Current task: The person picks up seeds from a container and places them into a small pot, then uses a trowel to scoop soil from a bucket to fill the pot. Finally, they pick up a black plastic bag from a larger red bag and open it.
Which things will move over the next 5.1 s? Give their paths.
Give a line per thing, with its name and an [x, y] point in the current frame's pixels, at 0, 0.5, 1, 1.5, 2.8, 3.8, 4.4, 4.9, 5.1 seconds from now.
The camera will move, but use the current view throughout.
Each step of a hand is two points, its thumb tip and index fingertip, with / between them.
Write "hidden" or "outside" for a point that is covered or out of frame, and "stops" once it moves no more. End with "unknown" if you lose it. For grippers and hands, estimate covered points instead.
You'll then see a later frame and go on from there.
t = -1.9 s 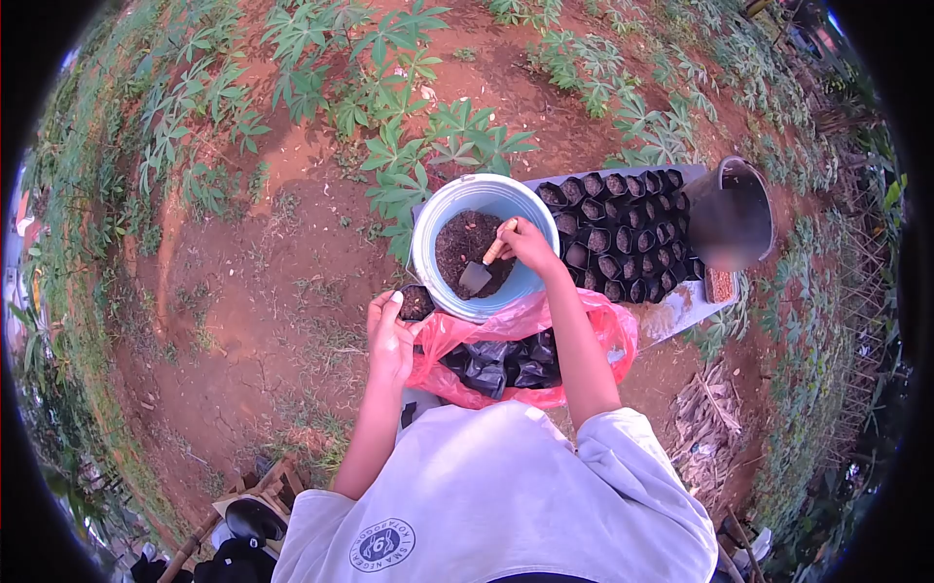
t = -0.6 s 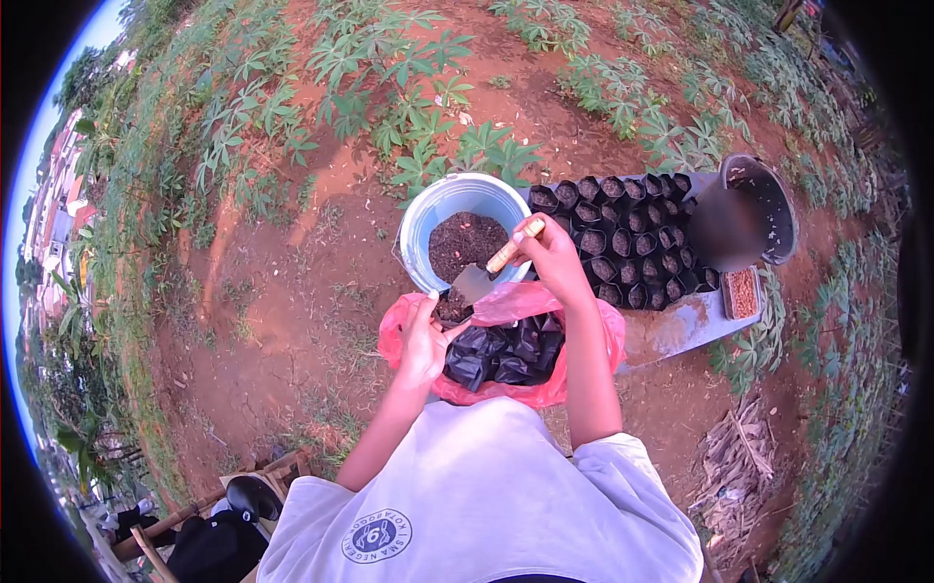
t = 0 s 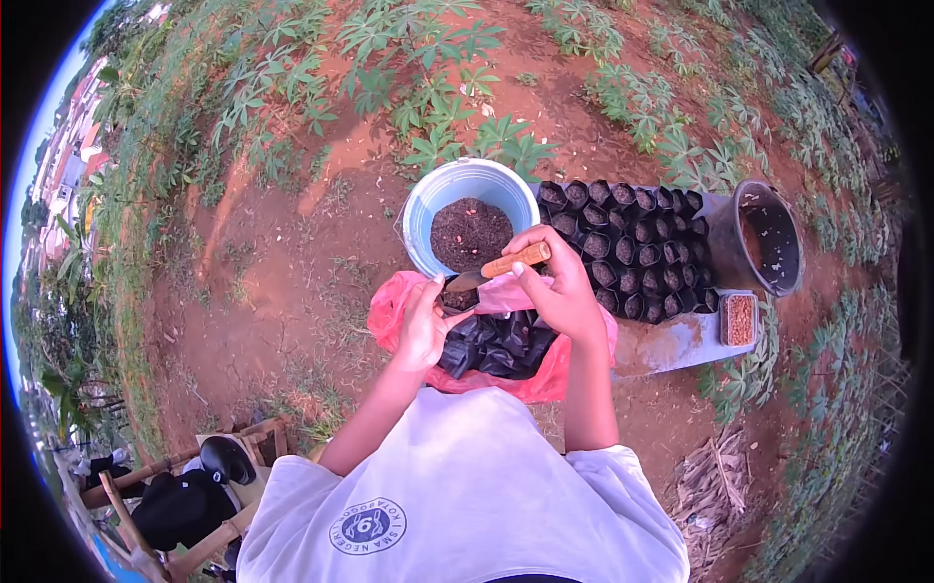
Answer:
small trowel with wooden handle: [492, 270] [479, 279] [480, 241] [468, 236] stops
small black polybag pot with soil: [458, 297] [451, 299] [408, 295] [379, 277] [374, 252] [379, 274] [374, 273] [366, 266] [367, 262]
left hand: [435, 279]/[447, 283] [426, 283]/[437, 281] [389, 281]/[398, 277] [363, 266]/[369, 265] [360, 237]/[367, 240] [361, 262]/[368, 262] [356, 262]/[362, 261] [349, 254]/[356, 255] [351, 249]/[358, 249]
right hand: [517, 268]/[518, 251] [505, 278]/[506, 261] [500, 242]/[503, 230] [475, 238]/[475, 227] [475, 226]/[477, 220] [474, 228]/[473, 222] [480, 216]/[484, 216] [488, 208]/[487, 211] [493, 206]/[493, 209]

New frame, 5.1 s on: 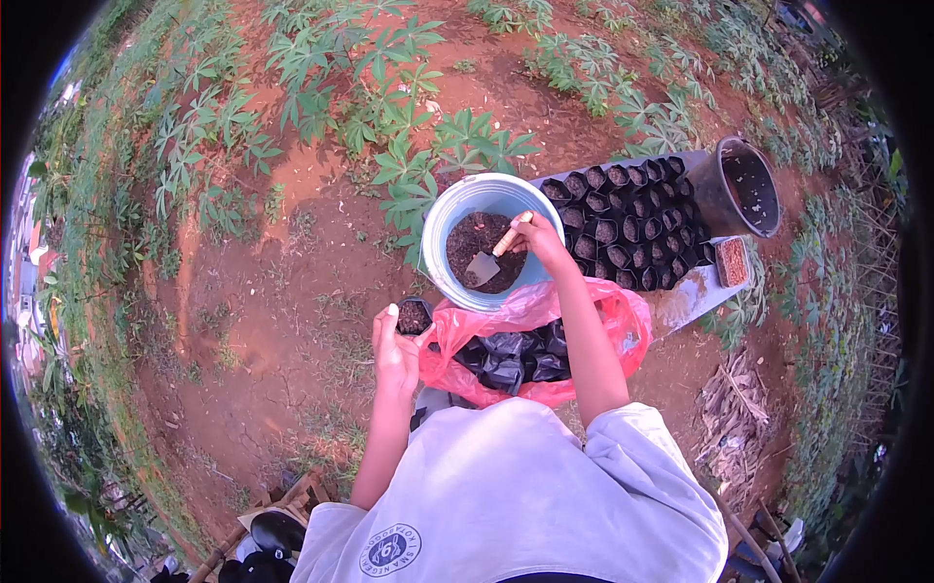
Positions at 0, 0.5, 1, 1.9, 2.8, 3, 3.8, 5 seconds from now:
small trowel with wooden handle: [496, 252] [522, 249] [516, 278] [553, 301] [516, 250] [502, 248] [498, 247] [493, 251]
small black polybag pot with soil: [412, 318] [443, 305] [467, 315] [492, 327] [432, 321] [423, 315] [418, 287] [414, 306]
left hand: [390, 309]/[395, 306] [424, 295]/[427, 295] [448, 305]/[451, 305] [469, 315]/[473, 312] [413, 317]/[416, 313] [405, 311]/[406, 306] [401, 277]/[403, 275] [396, 299]/[398, 296]
right hand: [514, 221]/[512, 223] [554, 217]/[549, 219] [533, 249]/[533, 248] [572, 295]/[571, 276] [521, 252]/[519, 235] [507, 250]/[503, 236] [508, 235]/[510, 231] [504, 226]/[505, 227]

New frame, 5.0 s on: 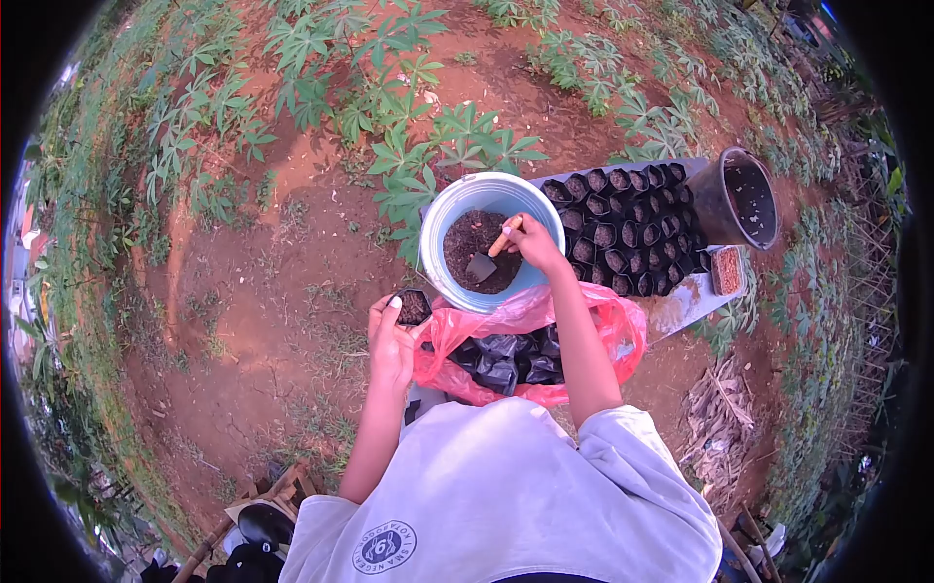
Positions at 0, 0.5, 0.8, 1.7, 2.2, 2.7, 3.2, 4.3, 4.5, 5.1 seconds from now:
small trowel with wooden handle: [492, 252] [488, 249] [512, 246] [482, 294] [489, 311] [516, 270] [513, 288] stops
small black polybag pot with soil: [412, 308] [415, 318] [429, 309] [442, 323] [461, 336] [504, 361] [514, 399] [637, 415] [680, 389] [699, 366]
left hand: [393, 301]/[395, 296] [395, 312]/[398, 306] [409, 299]/[414, 296] [419, 309]/[425, 304] [439, 327]/[438, 319] [486, 357]/[488, 341] [497, 399]/[491, 388] [633, 411]/[622, 402] [676, 387]/[670, 382] [697, 363]/[694, 361]
right hand: [504, 227]/[505, 227] [513, 222]/[510, 223] [553, 224]/[546, 225] [505, 284]/[507, 276] [521, 321]/[520, 303] [543, 285]/[538, 264] [575, 354]/[576, 337] [652, 411]/[656, 408] [689, 387]/[691, 385] [703, 361]/[704, 361]

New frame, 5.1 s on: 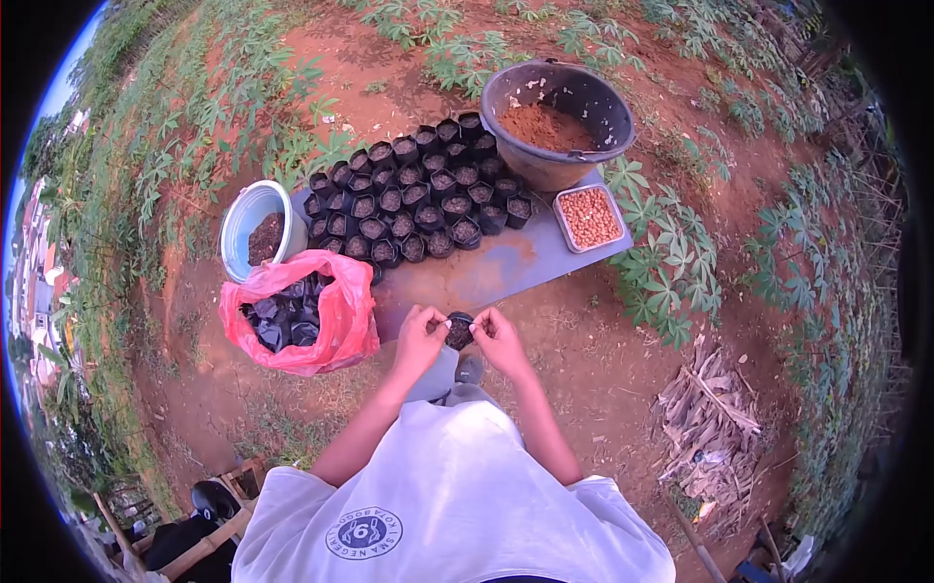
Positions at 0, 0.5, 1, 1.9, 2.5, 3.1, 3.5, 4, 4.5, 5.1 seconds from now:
small black polybag pot with soil: [458, 331] [497, 276] [514, 241] stops
left hand: [446, 325]/[440, 323] [489, 267]/[485, 267] [504, 236]/[501, 242] [496, 258]/[497, 260] [452, 263]/[448, 263] [269, 321]/[270, 319] [285, 335]/[281, 330] [277, 332]/[275, 332] [263, 317]/[263, 317] [268, 316]/[267, 316]
right hand: [472, 326]/[476, 326] [510, 271]/[513, 272] [528, 237]/[529, 232] [545, 259]/[532, 246] [492, 262]/[480, 248] [286, 316]/[277, 296] [303, 340]/[296, 307] [299, 335]/[290, 310] [293, 312]/[305, 309] [301, 299]/[308, 305]

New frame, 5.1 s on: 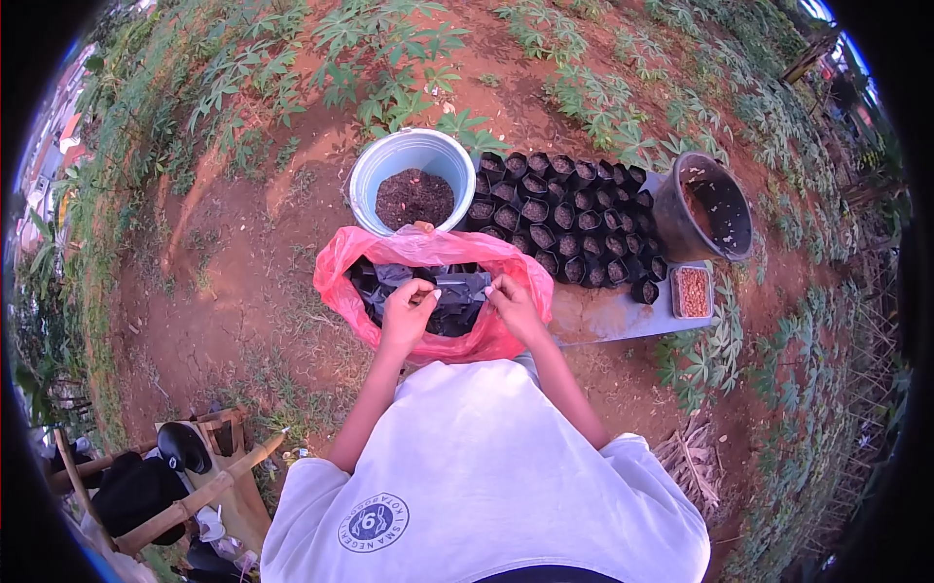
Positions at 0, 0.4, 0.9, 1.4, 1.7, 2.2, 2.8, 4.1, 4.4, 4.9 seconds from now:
empty black plastic polybag: [463, 286] [466, 281] [467, 285] [476, 280] [478, 287] [487, 286] [567, 276] [663, 288] [666, 284] [655, 277]
left hand: [437, 294]/[434, 294] [439, 301]/[434, 298] [420, 306]/[416, 297] [416, 303]/[417, 294] [421, 307]/[421, 299] [449, 304]/[447, 292] [563, 296]/[561, 291] [659, 295]/[653, 291] [667, 293]/[664, 291] [657, 290]/[655, 284]
right hand: [486, 289]/[491, 297] [498, 284]/[506, 286] [491, 300]/[497, 297] [507, 290]/[514, 286] [510, 301]/[514, 298] [519, 308]/[524, 305] [604, 299]/[607, 293] [680, 296]/[685, 295] [677, 298]/[682, 293] [670, 292]/[674, 284]

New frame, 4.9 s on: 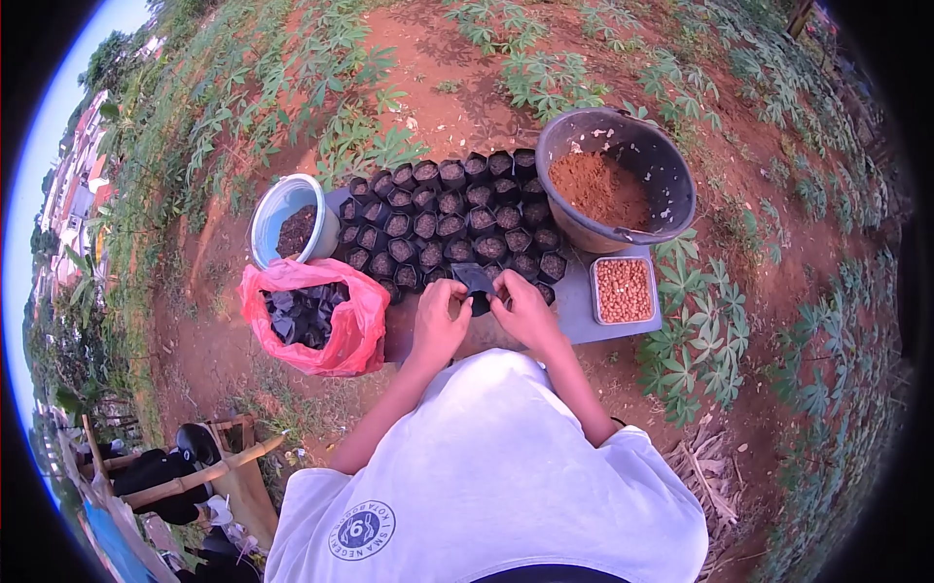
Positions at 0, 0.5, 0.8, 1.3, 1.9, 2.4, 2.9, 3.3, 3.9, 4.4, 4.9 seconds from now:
empty black plastic polybag: [474, 284] [443, 292] [411, 306] [386, 305] [395, 303] [418, 269] [423, 265] [422, 268] [394, 287] [372, 299] [386, 283]
left hand: [467, 301]/[460, 294] [425, 309]/[425, 300] [393, 307]/[398, 300] [374, 298]/[379, 298] [381, 283]/[386, 286] [411, 270]/[400, 273] [422, 267]/[416, 262] [410, 271]/[409, 273] [384, 278]/[386, 270] [361, 293]/[369, 292] [377, 270]/[372, 264]
right hand: [495, 301]/[501, 290] [468, 304]/[464, 291] [432, 303]/[432, 296] [406, 300]/[408, 294] [414, 297]/[417, 300] [433, 277]/[443, 277] [430, 289]/[437, 281] [419, 297]/[431, 286] [400, 284]/[410, 286] [388, 292]/[396, 294] [399, 284]/[408, 284]

